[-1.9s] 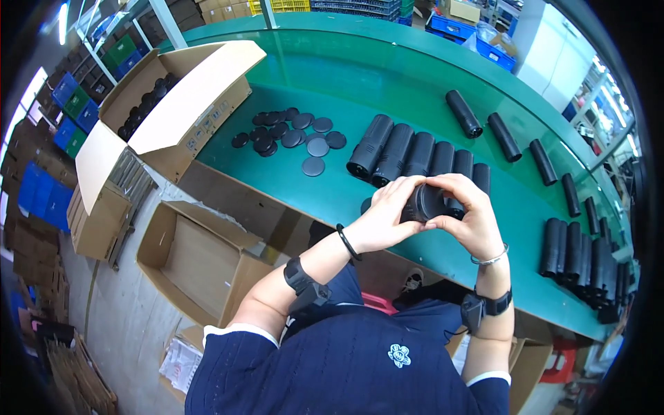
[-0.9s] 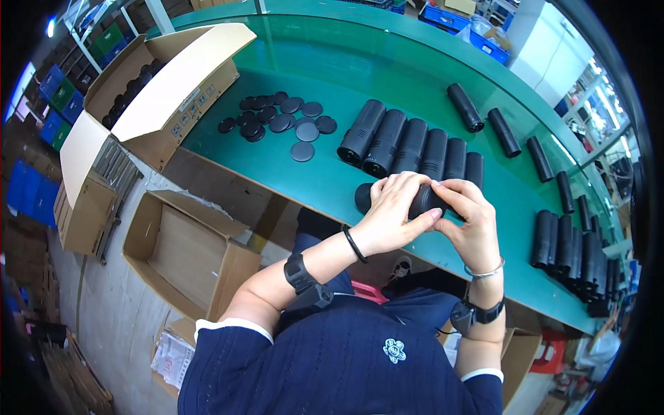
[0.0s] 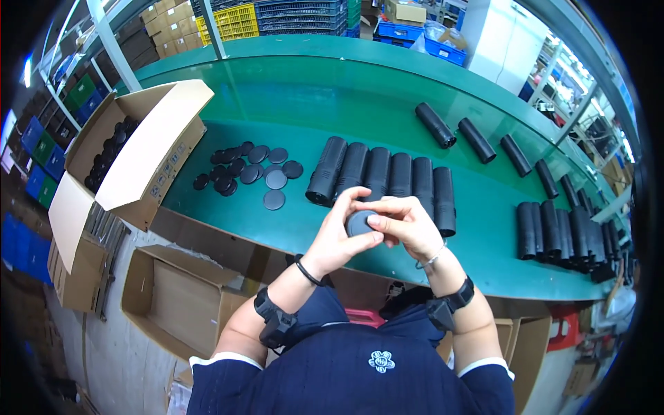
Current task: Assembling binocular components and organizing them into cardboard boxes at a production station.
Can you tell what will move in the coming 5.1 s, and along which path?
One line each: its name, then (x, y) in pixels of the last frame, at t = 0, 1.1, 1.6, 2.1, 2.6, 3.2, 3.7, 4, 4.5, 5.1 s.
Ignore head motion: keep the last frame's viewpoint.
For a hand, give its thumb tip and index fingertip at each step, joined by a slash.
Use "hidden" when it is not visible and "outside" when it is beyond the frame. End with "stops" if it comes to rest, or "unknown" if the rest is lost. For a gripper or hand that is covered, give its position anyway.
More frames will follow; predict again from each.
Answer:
black tube with end cap: (362, 225) (415, 114) (434, 127) stops
black tube with end cap: (327, 170) (317, 180) (311, 182) (319, 182) (298, 180) (382, 116) (404, 119) stops
black tube with end cap: (351, 171) (351, 171) (351, 171) (351, 171) (351, 171) (345, 185) (332, 185) (320, 187) (539, 199) (547, 222)
left hand: (381, 239)/(368, 190) (321, 199)/(326, 161) (309, 178)/(309, 150) (333, 188)/(310, 151) (263, 174)/(278, 141) (358, 179)/(335, 145) (343, 196)/(333, 163) (318, 189)/(318, 161) (355, 178)/(355, 170) (372, 180)/(358, 156)
right hand: (371, 218)/(359, 206) (405, 120)/(410, 112) (325, 159)/(316, 153) (329, 159)/(319, 156) (323, 217)/(313, 167) (382, 127)/(393, 113) (347, 167)/(337, 160) (337, 194)/(335, 155) (532, 223)/(552, 208) (548, 212)/(552, 207)

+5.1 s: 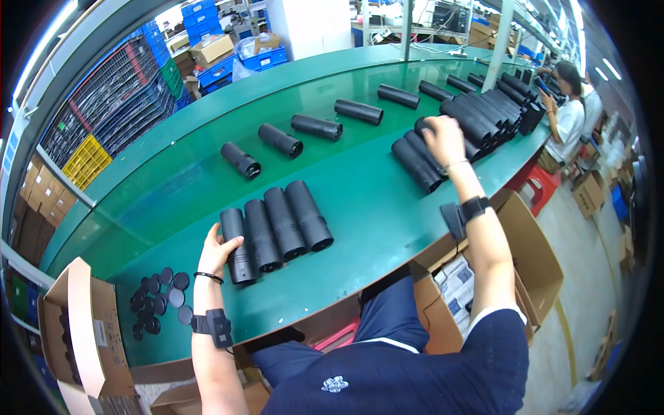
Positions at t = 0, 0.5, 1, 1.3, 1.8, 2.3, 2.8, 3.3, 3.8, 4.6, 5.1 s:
black tube with end cap: (238, 246) (237, 270) (233, 271) (235, 277) (203, 295) (212, 283) (219, 227) (220, 172) (198, 192) stops
black tube with end cap: (262, 236) (262, 236) (262, 236) (262, 236) (262, 236) (262, 236) (262, 236) (209, 257) (185, 267) (198, 286) (209, 273)
left hand: (242, 239)/(224, 224) (261, 280)/(238, 245) (221, 272)/(215, 253) (229, 270)/(221, 252) (178, 277)/(190, 270) (219, 296)/(199, 262) (196, 237)/(217, 227) (226, 262)/(200, 225) (205, 266)/(181, 247) (225, 287)/(191, 260) (235, 269)/(205, 242)
right hand: (428, 131)/(429, 122) (250, 256)/(237, 245) (230, 258)/(234, 256) (225, 259)/(235, 259) (249, 303)/(215, 266) (256, 293)/(231, 253) (247, 251)/(237, 201) (220, 175)/(228, 153) (187, 240)/(185, 238) (207, 279)/(190, 257) (223, 276)/(211, 240)

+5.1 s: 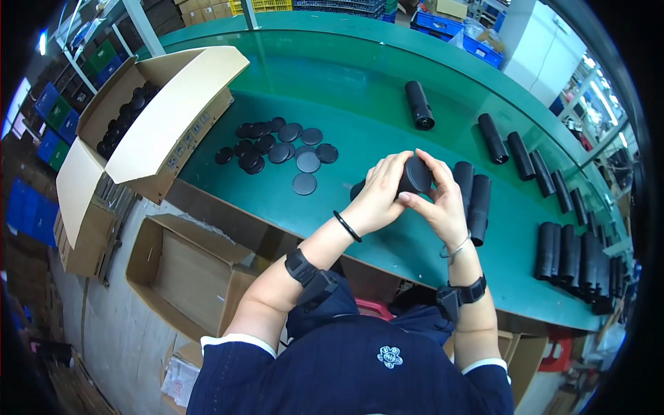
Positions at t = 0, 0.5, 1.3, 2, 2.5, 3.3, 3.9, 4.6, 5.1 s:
black tube with end cap: (396, 181) (403, 189) (378, 189) (371, 200) (377, 208) (382, 86) (399, 91) stops
black tube with end cap: (461, 192) (461, 192) (461, 192) (461, 192) (461, 192) (461, 192) (429, 187) (399, 204) (357, 183)
left hand: (408, 196)/(409, 152) (424, 208)/(430, 167) (383, 196)/(378, 165) (382, 219)/(375, 168) (386, 227)/(377, 175) (355, 226)/(354, 216) (409, 174)/(403, 161) (404, 215)/(399, 178) (341, 188)/(354, 161)
right hand: (404, 194)/(418, 156) (434, 193)/(433, 162) (392, 189)/(386, 158) (393, 219)/(391, 169) (375, 239)/(393, 180) (375, 101)/(396, 89) (424, 183)/(447, 145) (416, 202)/(407, 185) (379, 217)/(379, 176)

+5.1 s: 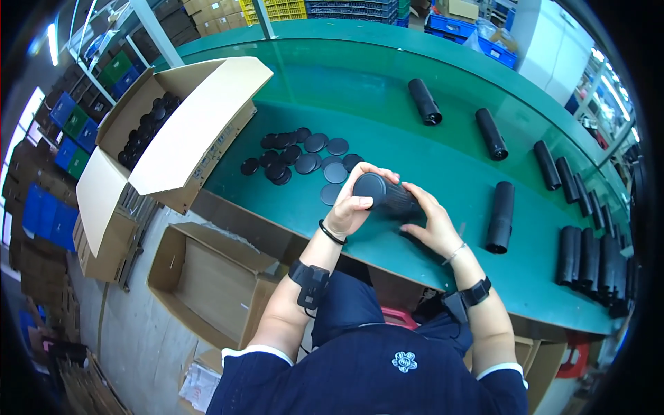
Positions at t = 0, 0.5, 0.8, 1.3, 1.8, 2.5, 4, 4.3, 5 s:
black tube with end cap: (386, 196) (378, 170) (376, 172) (382, 84) (394, 89) stops
black tube with end cap: (500, 217) (500, 217) (500, 217) (500, 217) (508, 219) (412, 205) (340, 82) stops
pile of round black caps: (301, 158) (301, 158) (301, 158) (301, 158) (301, 158) (301, 158) (295, 157) (282, 155) (336, 170)
left hand: (370, 201)/(381, 173) (354, 167)/(342, 146) (355, 169)/(339, 141) (363, 221)/(362, 208) (386, 208)/(389, 203) (425, 226)/(420, 183) (345, 200)/(338, 167) (314, 183)/(304, 163) (450, 331)/(468, 325)
right hand: (406, 227)/(406, 186) (411, 194)/(403, 167) (404, 196)/(402, 164) (375, 97)/(386, 83) (502, 219)/(532, 200) (431, 199)/(420, 181) (369, 185)/(368, 143) (332, 168)/(331, 150) (456, 390)/(458, 386)

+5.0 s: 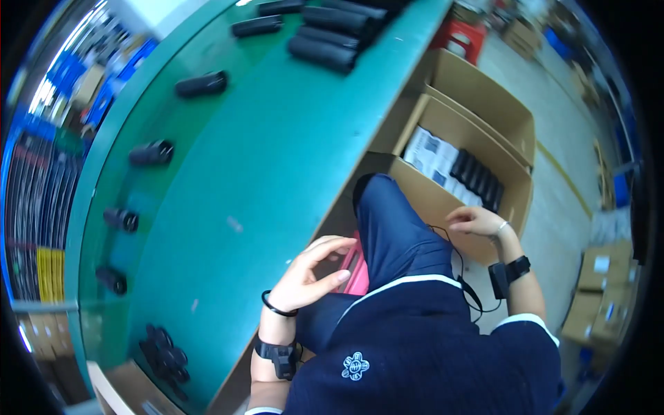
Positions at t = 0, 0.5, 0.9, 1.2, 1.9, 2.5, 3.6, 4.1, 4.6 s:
bunch of black tubes: (477, 178) (477, 178) (477, 178) (477, 178) (478, 178) (468, 173) (481, 91) (187, 219) (185, 242)
newspaper sheet: (436, 164) (436, 164) (447, 182) (451, 173) stops
left hand: (350, 276)/(354, 243) (433, 175)/(434, 173) (477, 124)/(478, 131) (457, 160)/(455, 163) (469, 168)/(465, 169) (466, 163)/(462, 173) (467, 84)/(471, 90) (151, 226)/(177, 203) (164, 261)/(176, 258)
right hand: (451, 229)/(448, 221) (486, 243)/(488, 238) (488, 224)/(489, 224) (496, 214)/(500, 216) (492, 192)/(493, 193) (474, 180)/(473, 179) (503, 95)/(467, 73) (190, 183)/(190, 167) (191, 166)/(201, 175)

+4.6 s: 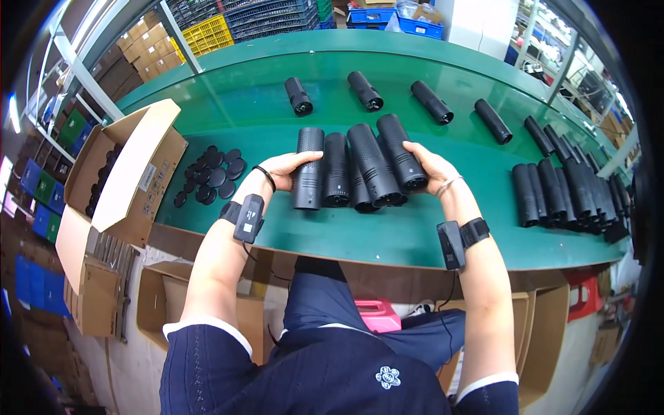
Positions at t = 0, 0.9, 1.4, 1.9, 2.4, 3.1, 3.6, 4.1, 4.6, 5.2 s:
newspaper sheet: (472, 349) (472, 349) (468, 348) (486, 355) (486, 355) (486, 355) (486, 355) hidden hidden hidden
black tube with end cap: hidden hidden (451, 402) (451, 402) (455, 397) (461, 403) (520, 333) (288, 236) (219, 224) (246, 220)
round black cap: hidden hidden hidden hidden hidden hidden (547, 323) (351, 192) (241, 165) (225, 168)
left hand: (320, 151)/(322, 159) (478, 244)/(492, 227) (508, 267)/(541, 254) (514, 246)/(537, 233) (514, 243)/(537, 228) (520, 253)/(537, 243) (510, 355)/(537, 308) (307, 262)/(283, 217) (211, 226)/(205, 198) (255, 223)/(245, 197)
right hand: (405, 142)/(399, 152) (505, 226)/(499, 216) (455, 383)/(455, 382) (462, 393)/(463, 398) (468, 390)/(465, 396) (482, 404)/(481, 404) (540, 329)/(539, 323) (369, 184)/(375, 186) (249, 160)/(259, 157) (247, 211)/(240, 202)

